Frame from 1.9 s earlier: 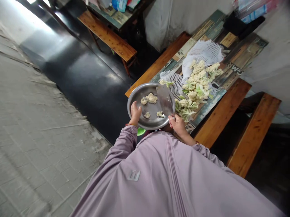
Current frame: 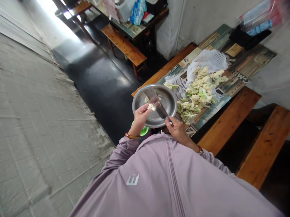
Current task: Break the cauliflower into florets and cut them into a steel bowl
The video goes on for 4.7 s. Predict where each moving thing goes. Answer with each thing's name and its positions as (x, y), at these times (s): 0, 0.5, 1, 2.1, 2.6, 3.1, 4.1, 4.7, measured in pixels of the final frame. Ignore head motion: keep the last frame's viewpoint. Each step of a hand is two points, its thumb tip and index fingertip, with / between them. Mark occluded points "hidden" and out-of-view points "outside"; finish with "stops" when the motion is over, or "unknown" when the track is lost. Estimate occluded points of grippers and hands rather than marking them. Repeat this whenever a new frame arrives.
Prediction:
steel cleaver: (157, 105) (155, 105) (155, 106) (154, 108) (152, 109) (153, 108) (172, 102) (157, 105)
small cauliflower floret: (151, 107) (153, 109) (153, 110) (153, 114) (152, 112) (153, 110) (156, 106) (156, 106)
small cauliflower floret: (162, 113) (162, 113) (162, 113) (162, 113) (162, 113) (162, 113) (163, 110) (153, 110)
left hand: (153, 109)/(152, 104) (154, 111)/(153, 106) (155, 112)/(154, 108) (158, 114)/(152, 113) (157, 112)/(153, 113) unknown
right hand: (166, 122)/(164, 117) (164, 122)/(162, 116) (164, 121)/(162, 116) (163, 121)/(162, 119) (162, 121)/(160, 118) (162, 118)/(160, 115) (175, 114)/(175, 116) (168, 120)/(165, 115)

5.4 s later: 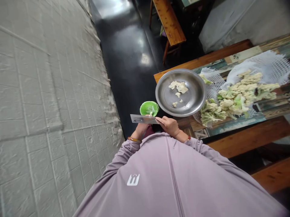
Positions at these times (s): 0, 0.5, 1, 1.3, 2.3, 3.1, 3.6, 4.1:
steel cleaver: (144, 119) (136, 119) (149, 112) (155, 105) (211, 103) (214, 92) (222, 88) (232, 89)
small cauliflower floret: (150, 115) (138, 115) (136, 113) (138, 110) (182, 83) hidden hidden hidden
large cauliflower chunk: (182, 87) (182, 87) (182, 87) (182, 87) (182, 87) (185, 86) (199, 98) (190, 101)
left hand: (153, 118)/(151, 119) (141, 118)/(138, 121) (139, 116)/(140, 113) (138, 110)/(141, 106) (184, 92)/(181, 88) (191, 84)/(187, 82) (207, 102)/(209, 93) (198, 103)/(193, 96)
right hand: (158, 121)/(156, 119) (146, 122)/(145, 118) (154, 120)/(153, 119) (156, 117)/(157, 122) (207, 114)/(201, 122) (210, 102)/(202, 110) (217, 96)/(204, 99) (203, 104)/(204, 98)

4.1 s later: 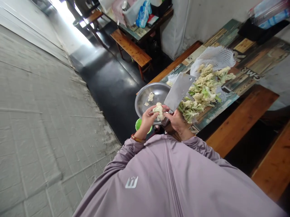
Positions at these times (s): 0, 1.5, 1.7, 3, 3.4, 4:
steel cleaver: (178, 93) (171, 96) (172, 95) (170, 96) (169, 96) (158, 98)
large cauliflower chunk: (159, 111) (163, 110) (165, 110) (163, 107) (159, 108) (159, 108)
left hand: (160, 113)/(156, 107) (157, 110)/(158, 109) (155, 111)/(157, 110) (148, 108)/(150, 107) (148, 111)/(148, 109) unknown
right hand: (163, 112)/(165, 106) (164, 106)/(164, 105) (163, 108)/(165, 105) (161, 105)/(163, 103) (165, 105)/(166, 107) (154, 115)/(157, 112)

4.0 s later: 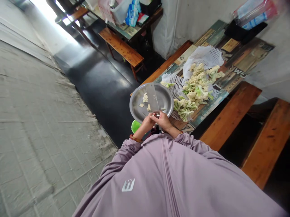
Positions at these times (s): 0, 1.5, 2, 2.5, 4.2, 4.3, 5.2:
steel cleaver: (153, 99) (115, 151) (119, 144) (134, 135) (172, 107) (172, 106) (159, 112)
right hand: (150, 117)/(153, 113) (127, 146)/(126, 144) (129, 143)/(128, 140) (140, 138)/(141, 139) (172, 118)/(172, 125) (172, 117)/(172, 124) (169, 123)/(165, 117)

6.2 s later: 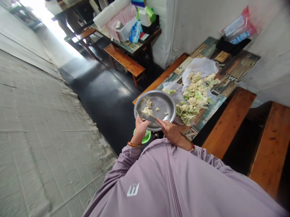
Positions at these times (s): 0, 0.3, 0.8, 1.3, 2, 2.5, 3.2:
steel cleaver: (147, 116) (146, 115) (159, 101) (146, 113) (147, 116) (154, 106) (159, 101)
right hand: (160, 125)/(157, 119) (158, 123)/(155, 117) (160, 113)/(159, 117) (159, 119)/(156, 115) (160, 121)/(153, 115) (157, 118)/(157, 121) (158, 113)/(160, 118)

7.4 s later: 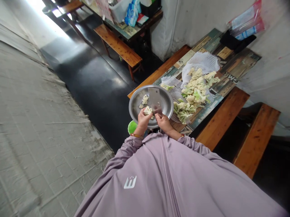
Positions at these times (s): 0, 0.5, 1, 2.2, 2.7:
steel cleaver: (155, 101) (156, 101) (156, 100) (161, 101) hidden
large cauliflower chunk: hidden (149, 112) (144, 114) (144, 114) (142, 113)

